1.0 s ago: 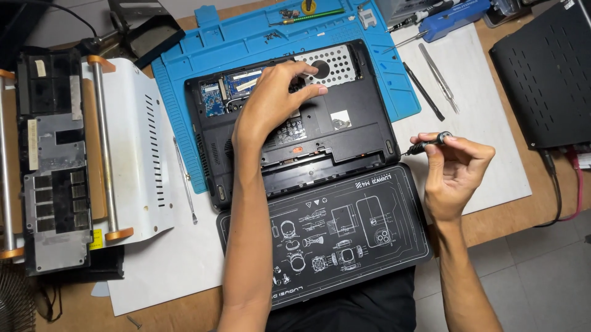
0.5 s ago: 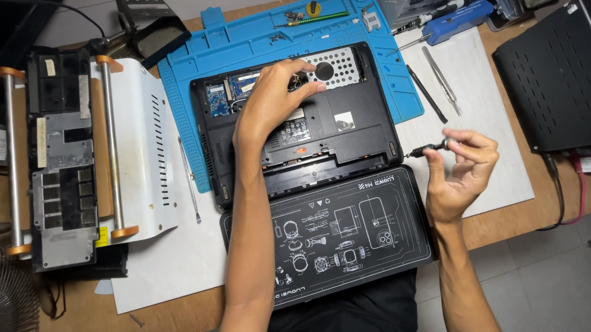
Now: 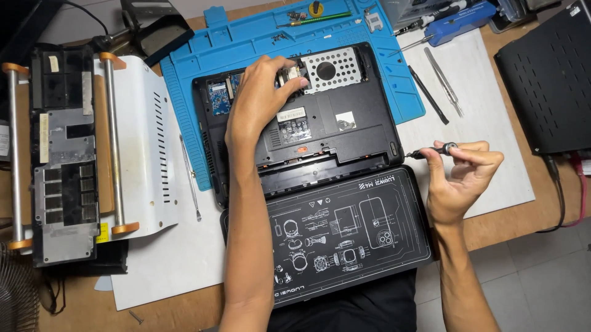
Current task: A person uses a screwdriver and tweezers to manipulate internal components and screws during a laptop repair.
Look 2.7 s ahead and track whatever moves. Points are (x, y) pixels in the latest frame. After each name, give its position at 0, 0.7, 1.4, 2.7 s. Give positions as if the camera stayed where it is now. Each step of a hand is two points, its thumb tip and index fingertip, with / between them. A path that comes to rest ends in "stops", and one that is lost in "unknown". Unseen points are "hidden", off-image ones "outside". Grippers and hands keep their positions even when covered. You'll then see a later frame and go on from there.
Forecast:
left hand: (307, 81)/(294, 63) (296, 85)/(276, 65) stops
right hand: (425, 148)/(461, 152) (443, 144)/(456, 147) (438, 145)/(467, 151) (423, 155)/(453, 145)

